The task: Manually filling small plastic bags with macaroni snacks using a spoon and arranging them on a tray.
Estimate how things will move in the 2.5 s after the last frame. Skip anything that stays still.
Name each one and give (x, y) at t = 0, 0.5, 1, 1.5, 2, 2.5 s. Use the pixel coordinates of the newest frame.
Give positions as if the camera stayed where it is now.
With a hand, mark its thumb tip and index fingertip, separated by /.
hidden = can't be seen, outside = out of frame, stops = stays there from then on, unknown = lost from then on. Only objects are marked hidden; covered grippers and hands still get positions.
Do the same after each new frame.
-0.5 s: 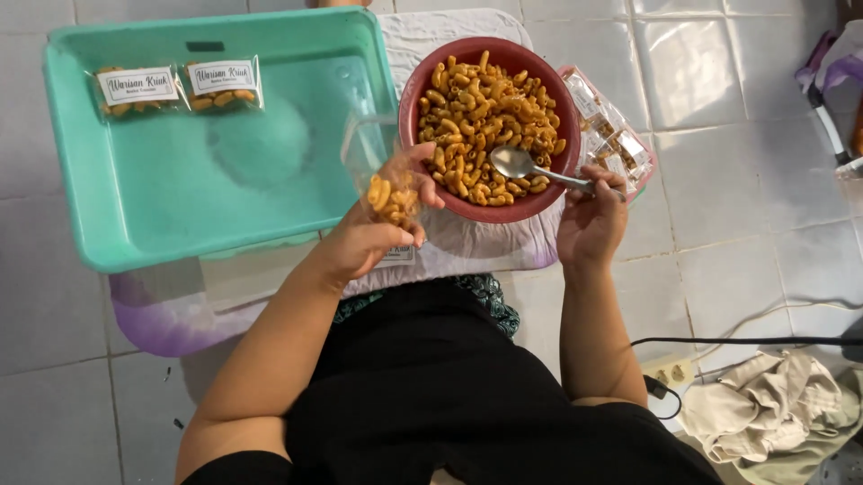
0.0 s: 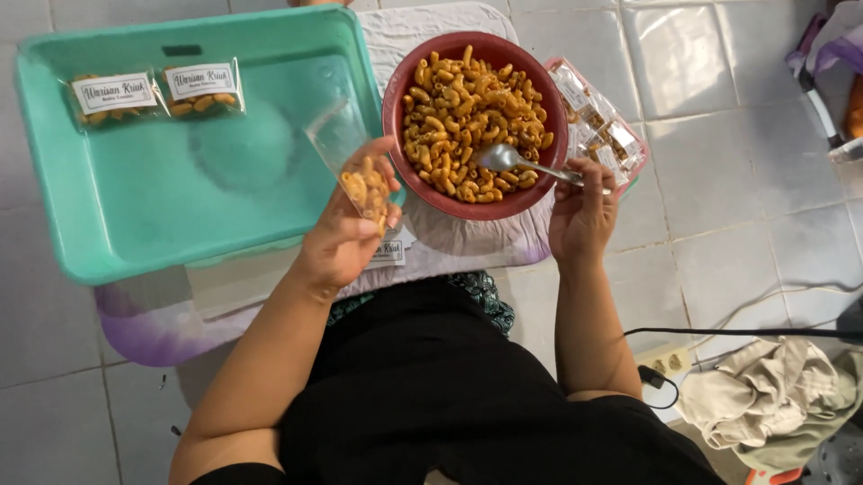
small clear plastic bag of macaroni: (356, 172) (373, 176) (378, 216) (355, 237) (370, 242) (370, 246)
left hand: (379, 232)/(386, 139) (393, 239)/(390, 152) (403, 252)/(357, 174) (352, 256)/(346, 220) (353, 254)/(355, 224) (335, 247)/(358, 217)
right hand: (602, 172)/(588, 176) (639, 193)/(622, 173) (396, 222)/(404, 192) (411, 221)/(414, 219) (419, 228)/(426, 229) (419, 229)/(428, 229)

